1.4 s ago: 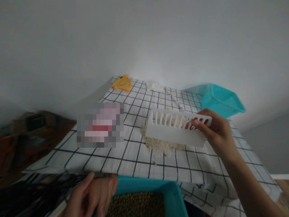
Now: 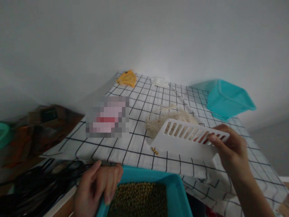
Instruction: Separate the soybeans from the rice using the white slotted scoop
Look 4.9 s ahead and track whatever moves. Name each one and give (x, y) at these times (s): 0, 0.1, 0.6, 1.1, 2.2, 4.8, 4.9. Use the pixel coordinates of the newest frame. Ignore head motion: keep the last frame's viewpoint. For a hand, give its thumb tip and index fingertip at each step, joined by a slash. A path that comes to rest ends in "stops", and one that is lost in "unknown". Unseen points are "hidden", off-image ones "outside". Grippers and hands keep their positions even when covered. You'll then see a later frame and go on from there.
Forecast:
white slotted scoop: (189, 140) (189, 141) (193, 154) (213, 145) (199, 156) (214, 140) (213, 142)
teal plastic bin with soybeans: (141, 195) (141, 196) (142, 197) (146, 199) (138, 199) (156, 195) (158, 197)
left hand: (105, 160)/(99, 198) (106, 160)/(99, 197) (105, 161)/(98, 201) (110, 163)/(103, 201) (103, 164)/(96, 200) (123, 163)/(114, 197) (125, 164)/(117, 197)
right hand: (206, 135)/(207, 138) (207, 137)/(208, 139) (216, 146)/(217, 150) (232, 145)/(233, 148) (218, 150)/(218, 150) (237, 132)/(236, 137) (235, 136)/(235, 140)

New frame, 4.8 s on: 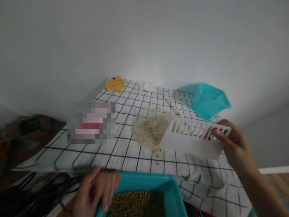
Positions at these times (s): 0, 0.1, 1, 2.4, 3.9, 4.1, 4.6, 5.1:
white slotted scoop: (194, 138) (194, 141) (196, 145) (195, 147) (193, 145) (191, 145) (189, 145) (187, 147)
teal plastic bin with soybeans: (139, 198) (141, 199) (140, 203) (139, 206) (137, 206) stops
right hand: (212, 129)/(213, 134) (211, 133)/(212, 137) (212, 137)/(213, 140) (213, 139)/(215, 142) (210, 136)/(210, 143) (209, 136)/(209, 142) (206, 137)/(207, 142) (205, 139)/(207, 143)

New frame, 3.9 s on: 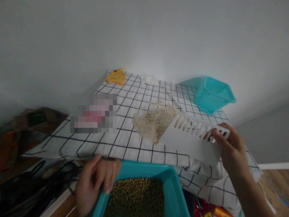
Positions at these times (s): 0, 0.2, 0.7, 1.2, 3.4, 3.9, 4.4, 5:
white slotted scoop: (194, 137) (192, 137) (189, 138) (188, 140) (174, 124) (186, 121) (185, 124) (177, 129)
teal plastic bin with soybeans: (138, 192) (138, 192) (137, 192) (138, 192) hidden (122, 186) (121, 187) (120, 188)
right hand: (211, 129)/(212, 136) (210, 129)/(210, 135) (208, 130)/(208, 135) (206, 132)/(208, 136) (190, 113)/(191, 119) (200, 112)/(202, 117) (201, 116)/(203, 121) (193, 121)/(194, 126)

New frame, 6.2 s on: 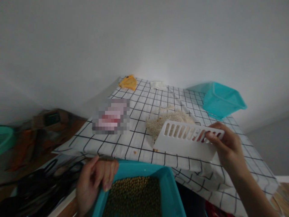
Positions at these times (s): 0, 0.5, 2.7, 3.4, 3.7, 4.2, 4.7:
white slotted scoop: (188, 140) (179, 146) (193, 123) (193, 134) (192, 137) (193, 140) (195, 141)
teal plastic bin with soybeans: (136, 191) (134, 192) (145, 185) (148, 191) (149, 187) (150, 183) (149, 184)
left hand: (103, 155)/(96, 187) (100, 152)/(93, 183) (116, 150)/(110, 175) (123, 153)/(115, 176) (122, 151)/(113, 174) (123, 149)/(116, 173) (120, 147)/(114, 175)
right hand: (204, 132)/(205, 136) (196, 135)/(197, 141) (212, 115)/(211, 120) (211, 130)/(209, 135) (211, 132)/(209, 138) (213, 135)/(211, 141) (215, 137)/(212, 142)

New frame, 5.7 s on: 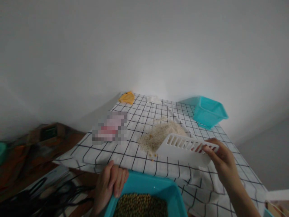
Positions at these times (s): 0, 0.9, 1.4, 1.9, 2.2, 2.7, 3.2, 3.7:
white slotted scoop: (186, 149) (186, 150) (185, 151) (183, 152) (182, 153) (181, 151) (184, 146) (183, 152)
right hand: (201, 145)/(201, 149) (201, 145)/(200, 150) (200, 148)/(199, 151) (198, 147)/(197, 152) (197, 148)/(197, 154) (196, 147)/(195, 152) (197, 144)/(197, 147) (198, 148)/(197, 151)

